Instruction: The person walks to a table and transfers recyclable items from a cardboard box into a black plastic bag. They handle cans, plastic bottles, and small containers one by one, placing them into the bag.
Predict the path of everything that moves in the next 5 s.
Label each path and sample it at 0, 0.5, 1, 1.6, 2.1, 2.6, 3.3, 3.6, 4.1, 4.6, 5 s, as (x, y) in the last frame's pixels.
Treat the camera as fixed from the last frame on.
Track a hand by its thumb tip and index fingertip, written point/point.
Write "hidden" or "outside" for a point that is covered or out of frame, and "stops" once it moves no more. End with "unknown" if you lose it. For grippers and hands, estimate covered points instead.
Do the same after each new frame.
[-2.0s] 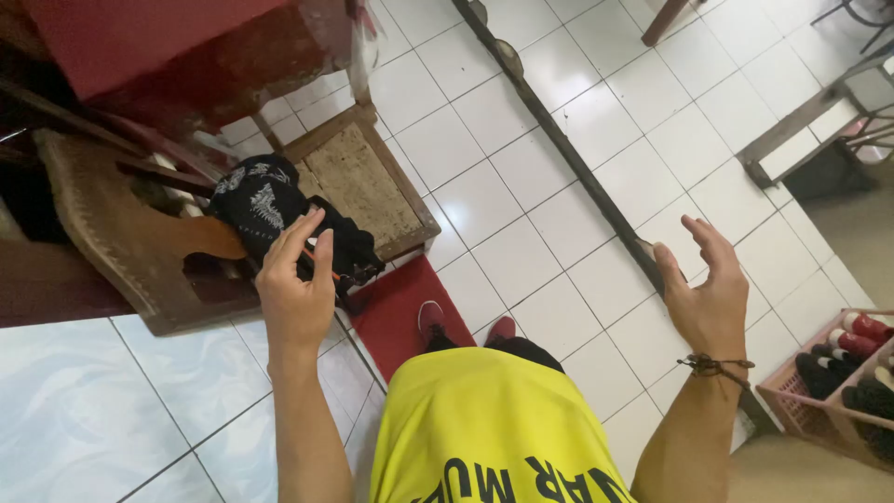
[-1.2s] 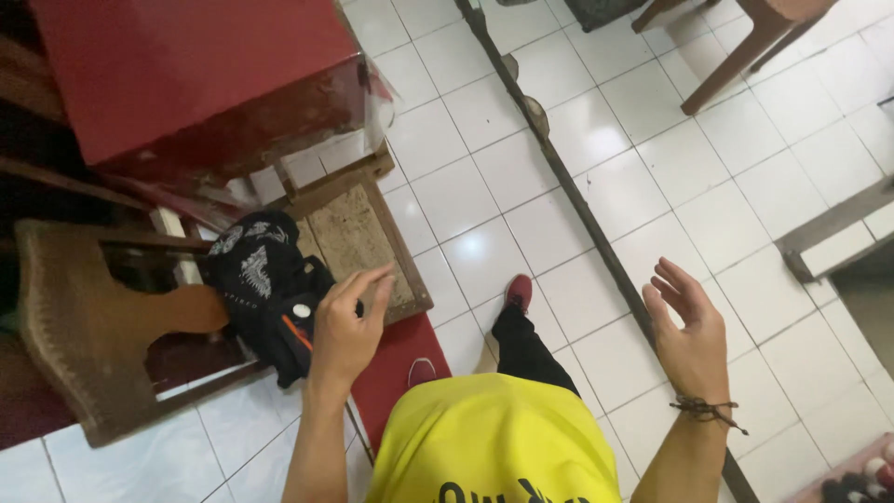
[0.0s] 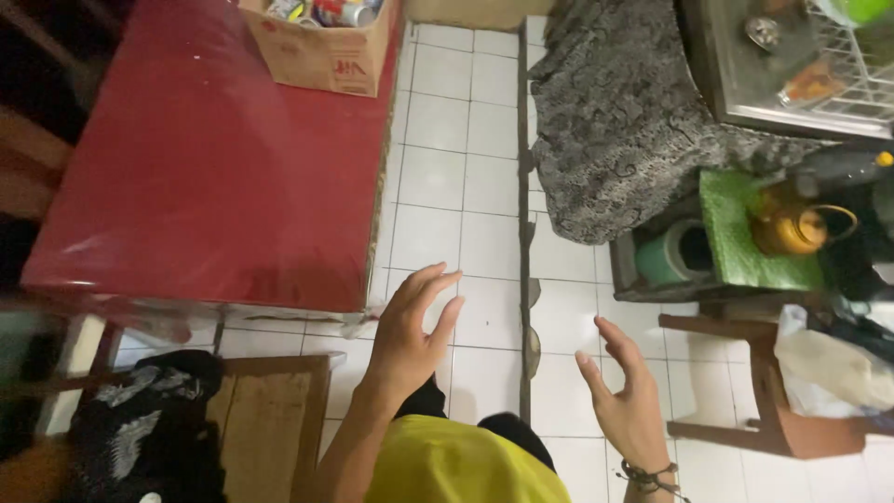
open cardboard box: (321, 39) (321, 39) (321, 39) (321, 39) (335, 29) (333, 40) (328, 17) (328, 14) (326, 13) (321, 1) outside
red and white spray can: (342, 13) (342, 13) (342, 13) (338, 4) (337, 11) (335, 27) (316, 0) outside outside outside outside
left hand: (460, 303)/(456, 276) (437, 117)/(435, 111) outside outside outside outside outside outside outside outside outside
right hand: (579, 358)/(599, 321) (566, 143)/(565, 125) outside outside outside outside outside outside outside outside outside

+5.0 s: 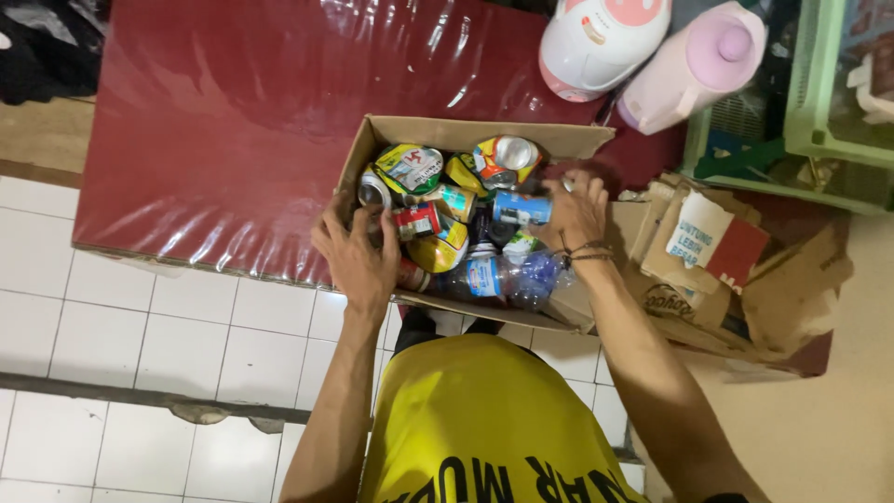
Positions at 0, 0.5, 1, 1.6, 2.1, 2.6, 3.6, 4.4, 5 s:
open cardboard box: (472, 224) (475, 221) (466, 219) (471, 215) (474, 220) (453, 210) (453, 210) hidden hidden
blue spray can: (525, 210) (546, 212) (546, 212) (546, 212) (546, 212) (546, 212) hidden hidden hidden
left hand: (387, 214)/(376, 209) (383, 215)/(374, 211) (384, 214)/(372, 212) (390, 205)/(346, 182) (390, 212)/(373, 201) (435, 304)/(413, 280) outside outside outside
right hand: (529, 232)/(545, 188) (455, 225)/(482, 193) (456, 220)/(483, 179) (593, 277)/(628, 267) (588, 287)/(616, 274) (607, 329)/(595, 315) (170, 496)/(135, 466) outside outside

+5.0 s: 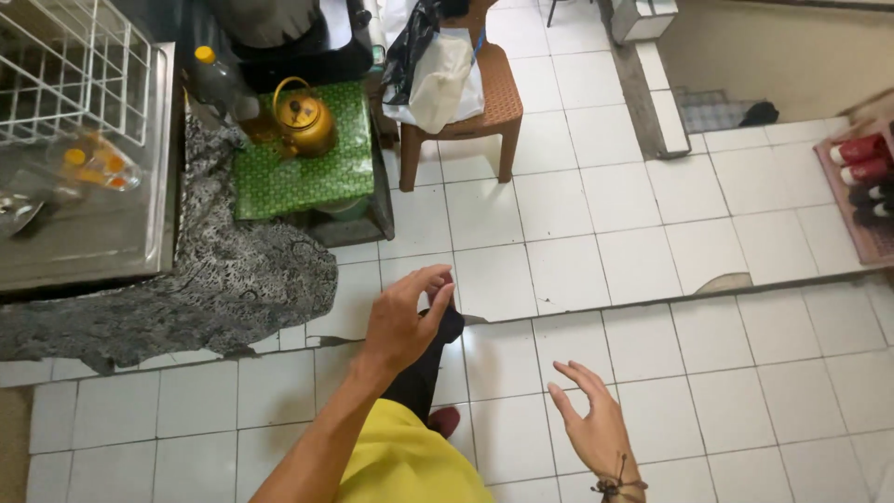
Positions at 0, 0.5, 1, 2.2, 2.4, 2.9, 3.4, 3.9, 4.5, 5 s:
black plastic bag: (408, 53) (408, 53) (408, 53) (408, 53) (408, 53) (408, 61) (419, 1) (425, 32) (422, 43) (428, 179)
left hand: (450, 289)/(448, 268) (438, 103)/(434, 93) outside (417, 54)/(411, 64) (445, 74)/(437, 86) (456, 64)/(455, 84) (455, 39)/(458, 60) outside/(377, 9) outside/(371, 9) (404, 147)/(428, 170)
right hand: (553, 388)/(557, 365) (593, 159)/(595, 151) (643, 71)/(640, 64) (499, 37)/(495, 41) (472, 35)/(467, 43) outside/(394, 15) outside outside outside (464, 130)/(448, 138)

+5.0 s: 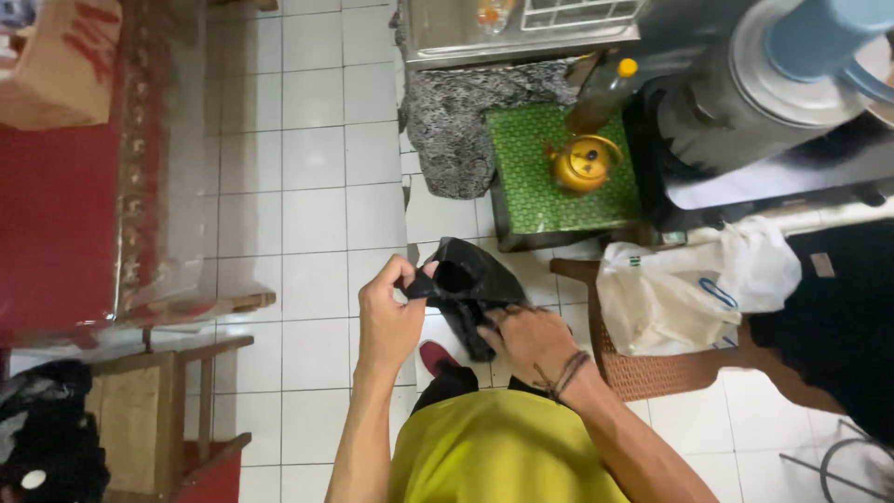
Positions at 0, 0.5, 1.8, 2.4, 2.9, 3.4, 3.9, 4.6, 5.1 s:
black plastic bag: (469, 291) (359, 341) (252, 156) (103, 115) outside outside outside outside outside
large clear bottle with light blue label: hidden hidden outside outside outside (55, 0) outside outside outside
left hand: (435, 267)/(412, 290) (258, 345)/(238, 370) (136, 125)/(151, 132) outside outside outside outside outside outside
right hand: (479, 328)/(480, 312) (370, 363)/(375, 347) (277, 138)/(254, 141) (121, 98)/(117, 110) outside (79, 11)/(54, 27) outside outside outside

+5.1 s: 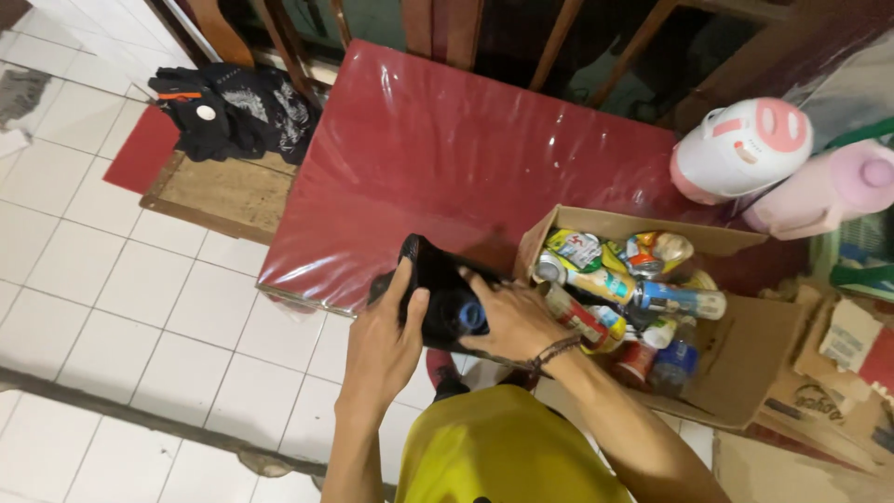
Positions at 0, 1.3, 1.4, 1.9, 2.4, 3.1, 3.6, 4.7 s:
black plastic bag: (436, 296) (439, 289) (430, 291) (354, 315) (403, 293) (393, 311) (342, 316) (378, 299)
large clear bottle with light blue label: (458, 313) (471, 306) (464, 306) (441, 321) (412, 339) (455, 313) hidden hidden
left hand: (423, 289)/(405, 253) (438, 286)/(408, 239) (432, 283)/(403, 238) (436, 314)/(411, 267) (385, 318)/(361, 291) (419, 310)/(397, 270) (427, 320)/(409, 277) (434, 323)/(424, 286)
right hand: (463, 340)/(467, 266) (505, 331)/(503, 304) (501, 328)/(500, 305) (449, 310)/(455, 277) (478, 296)/(471, 273) (492, 311)/(509, 281) (455, 335)/(474, 313) (456, 348)/(458, 331)

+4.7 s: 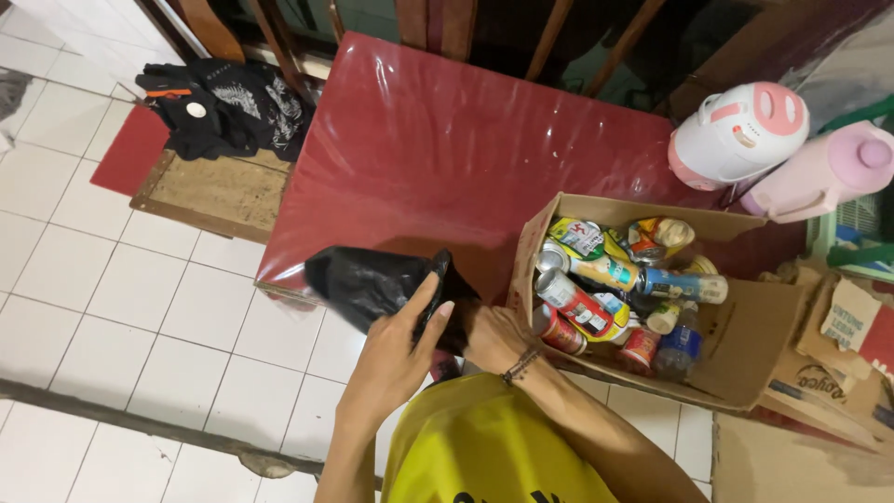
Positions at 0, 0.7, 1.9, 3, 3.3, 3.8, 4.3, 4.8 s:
black plastic bag: (384, 291) (405, 293) (451, 284) (489, 276) (511, 286) (495, 314) (489, 302) (487, 306)
large clear bottle with light blue label: hidden (451, 323) (481, 294) (534, 288) (556, 289) (537, 310) (534, 302) (527, 306)
small white cup with green label: (664, 317) (664, 317) (664, 317) (664, 317) (664, 317) (655, 324) (679, 343) (692, 346)
left hand: (445, 311)/(432, 275) (421, 293)/(414, 259) (421, 285)/(412, 247) (499, 278)/(486, 259) (498, 300)/(471, 271) (486, 321)/(453, 295) (478, 299)/(462, 277) (490, 296)/(473, 268)
right hand: (463, 338)/(464, 321) (477, 348)/(476, 299) (491, 307)/(500, 283) (701, 332)/(719, 311) (690, 331)/(697, 313) (643, 331)/(644, 305) (679, 345)/(672, 332) (728, 375)/(705, 359)

